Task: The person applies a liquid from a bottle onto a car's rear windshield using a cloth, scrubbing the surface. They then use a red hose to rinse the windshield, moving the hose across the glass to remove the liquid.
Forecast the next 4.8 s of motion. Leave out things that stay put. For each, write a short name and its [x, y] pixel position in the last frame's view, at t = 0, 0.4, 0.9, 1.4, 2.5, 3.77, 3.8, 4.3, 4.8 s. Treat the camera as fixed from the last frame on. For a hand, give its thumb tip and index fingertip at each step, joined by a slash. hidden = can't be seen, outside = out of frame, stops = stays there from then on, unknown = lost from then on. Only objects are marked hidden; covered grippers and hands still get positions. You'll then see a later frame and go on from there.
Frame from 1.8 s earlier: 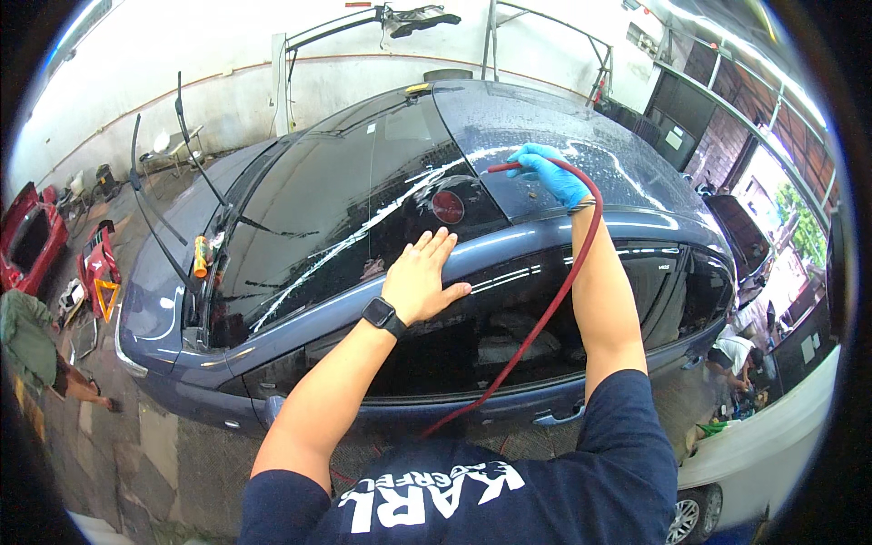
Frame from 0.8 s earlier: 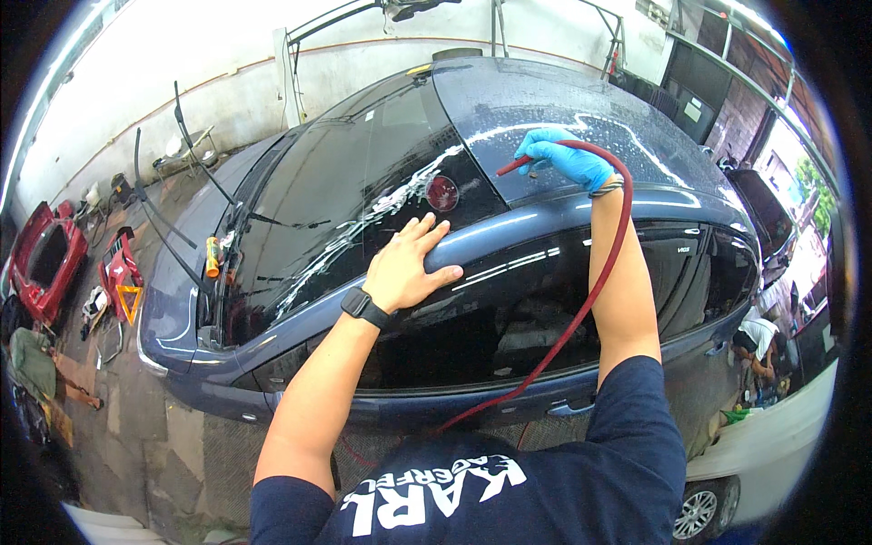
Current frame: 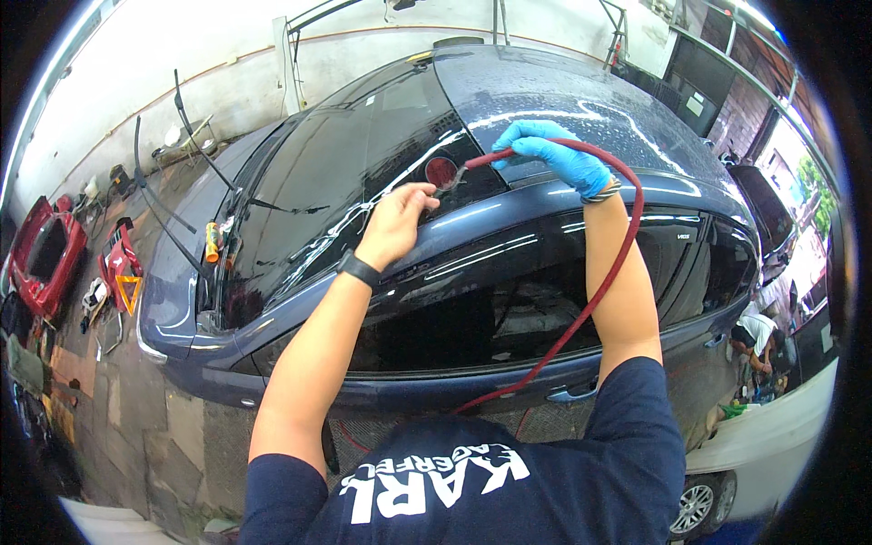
red hose: [616, 267] [595, 262] [570, 237] [552, 224] [536, 217] [471, 203] [469, 206] [474, 209] [488, 201]
left hand: [424, 196]/[432, 191] [423, 192]/[424, 212] [417, 224]/[406, 207] [424, 250]/[404, 215] [417, 250]/[404, 216] [419, 264]/[403, 221] stops
right hand: [517, 149]/[502, 155] [498, 154]/[486, 160] [501, 124]/[494, 132] [498, 106]/[493, 116] [482, 87]/[477, 97] [443, 70]/[440, 77] [443, 69]/[440, 76] [438, 63]/[435, 72] [436, 55]/[438, 63]

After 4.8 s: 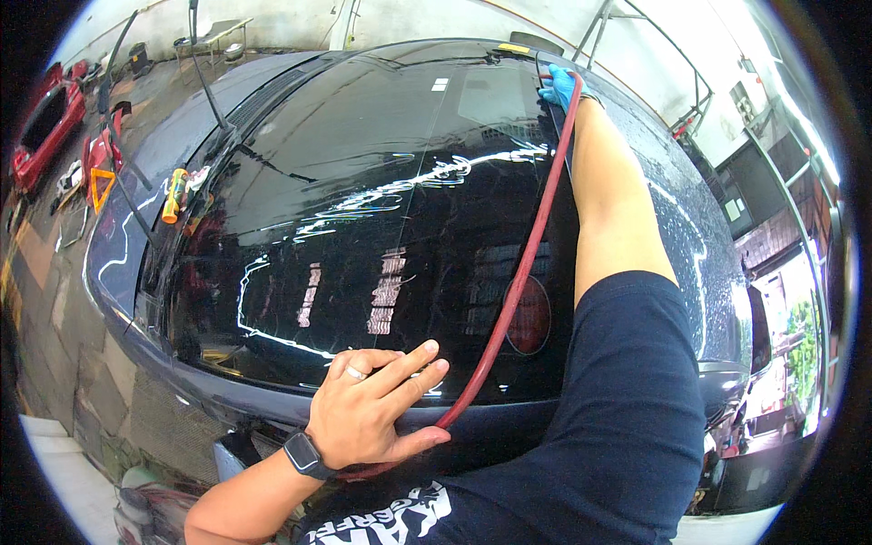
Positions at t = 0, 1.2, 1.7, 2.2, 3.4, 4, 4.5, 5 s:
red hose: [525, 266] [618, 287] [681, 382] [680, 446] [614, 474] [645, 379] [658, 261] [700, 455]
left hand: [444, 436]/[442, 366] [447, 437]/[461, 370] [451, 432]/[453, 361] [443, 420]/[446, 350] [451, 423]/[461, 356] [446, 353]/[447, 308] [440, 353]/[447, 311] [436, 351]/[445, 312]
right hand: [547, 63]/[542, 72] [706, 105]/[690, 97] [732, 175]/[702, 158] [744, 274]/[715, 246] [746, 270]/[731, 250] unknown

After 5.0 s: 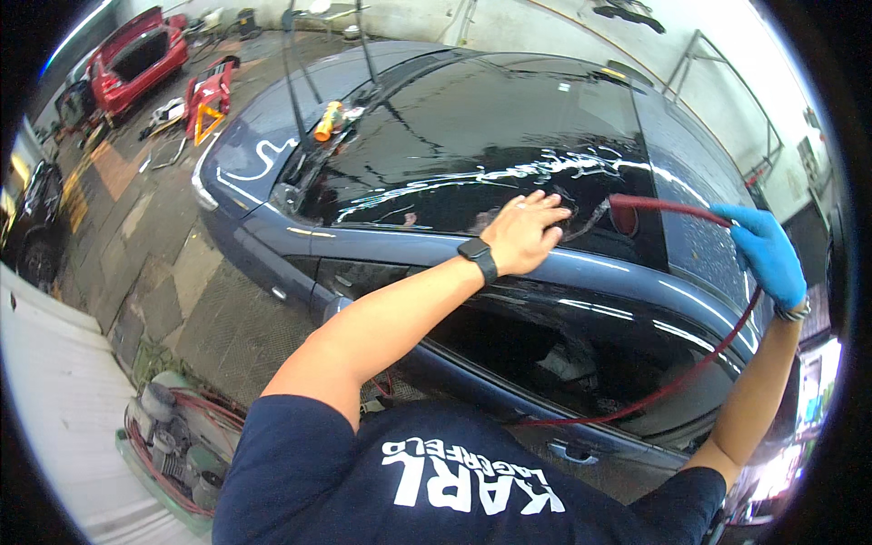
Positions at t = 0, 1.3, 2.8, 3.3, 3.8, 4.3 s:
red hose: [740, 324] [675, 266] [601, 223] [612, 239] [640, 253] [640, 259]
left hand: [557, 234]/[564, 212] [547, 234]/[555, 212] [565, 279]/[557, 215] stops
right hand: [735, 234]/[716, 217] [701, 134]/[693, 130] [628, 92]/[637, 102] [649, 98]/[651, 102] [672, 109]/[673, 115] [670, 105]/[673, 109]

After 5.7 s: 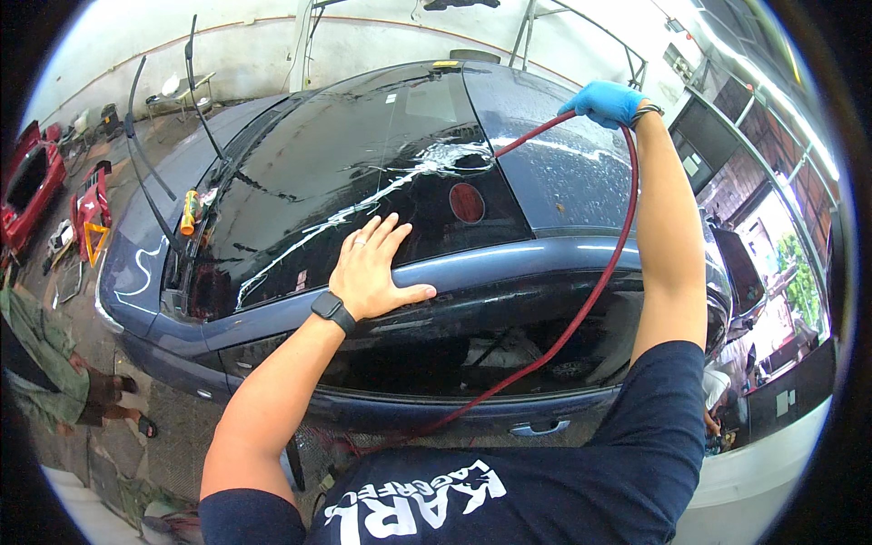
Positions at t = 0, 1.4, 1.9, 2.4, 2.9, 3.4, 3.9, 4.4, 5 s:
red hose: [610, 267] [643, 256] [638, 255] [608, 257] [585, 266] [553, 274] [495, 293] [475, 348] [427, 410]
left hand: [429, 293]/[406, 226] [402, 245]/[402, 229] [392, 254]/[386, 228] [348, 266]/[322, 231] [331, 268]/[304, 235] [281, 277]/[256, 254] [283, 277]/[260, 254] [267, 278]/[254, 255] [275, 283]/[262, 255]
right hand: [590, 114]/[565, 114] [592, 164]/[567, 160] [580, 161]/[550, 155] [536, 166]/[505, 160] [509, 175]/[478, 167] [463, 184]/[430, 176] [412, 212]/[386, 198] [388, 246]/[381, 235] [405, 301]/[398, 284]

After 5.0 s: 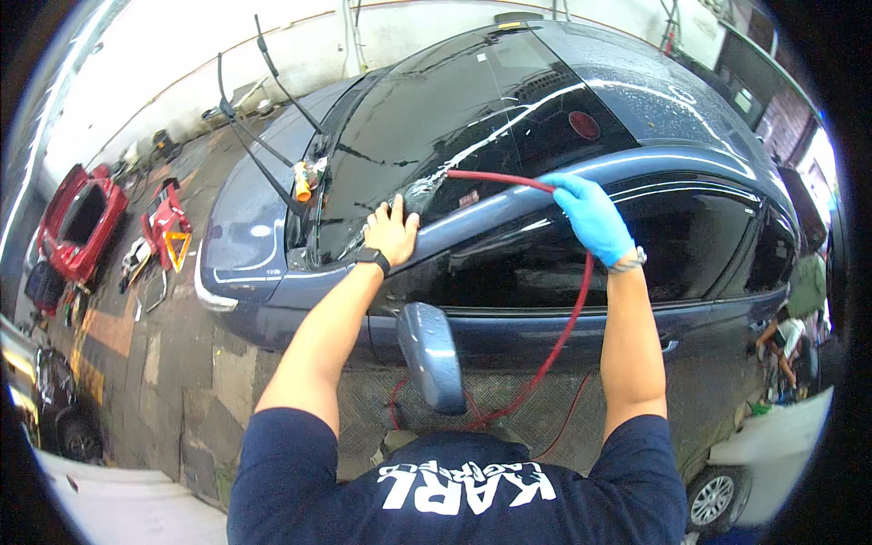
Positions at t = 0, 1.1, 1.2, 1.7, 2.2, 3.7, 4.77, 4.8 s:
red hose: [585, 289] [542, 328] [545, 333] [463, 233] [446, 220] [469, 170] [593, 147] [606, 135]
left hand: [415, 219]/[397, 199] [415, 232]/[413, 207] [411, 245]/[414, 219] [393, 279]/[401, 247] [372, 261]/[378, 231] [396, 255]/[390, 216] [390, 196]/[382, 170] [389, 197]/[380, 172]
right hand: [558, 194]/[547, 185] [515, 242]/[511, 224] [518, 246]/[514, 227] [481, 236]/[477, 220] [455, 234]/[455, 217] [485, 177]/[488, 163] [619, 154]/[616, 143] [626, 153]/[622, 143]

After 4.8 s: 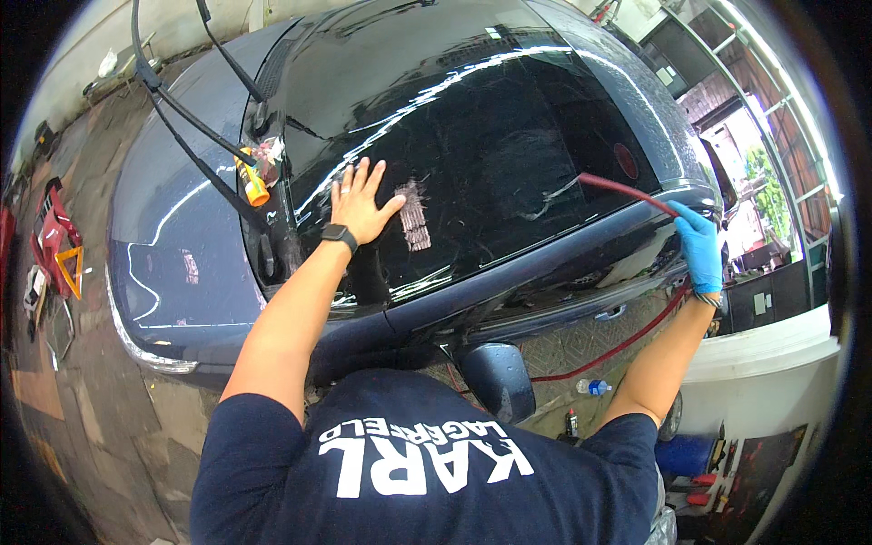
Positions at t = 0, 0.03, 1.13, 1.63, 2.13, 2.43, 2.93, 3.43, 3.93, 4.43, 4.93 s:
red hose: [651, 200] [663, 192] [650, 201] [594, 235] [536, 21] [523, 11] [527, 20] [595, 227] [652, 217] [681, 232] [636, 209]
left hand: [402, 200]/[380, 162] [399, 201]/[377, 164] [391, 209]/[369, 172] [392, 215]/[370, 177] [379, 213]/[355, 178] [380, 213]/[357, 179] [391, 221]/[371, 180] stops
right hand: [677, 221]/[670, 204] [680, 219]/[673, 203] [654, 85]/[650, 82] [603, 57]/[605, 60] [554, 29]/[553, 30] [540, 21]/[538, 23] [559, 29]/[561, 31] [590, 46]/[587, 49] [640, 85]/[638, 88] [678, 116]/[677, 117] [642, 59]/[642, 61]

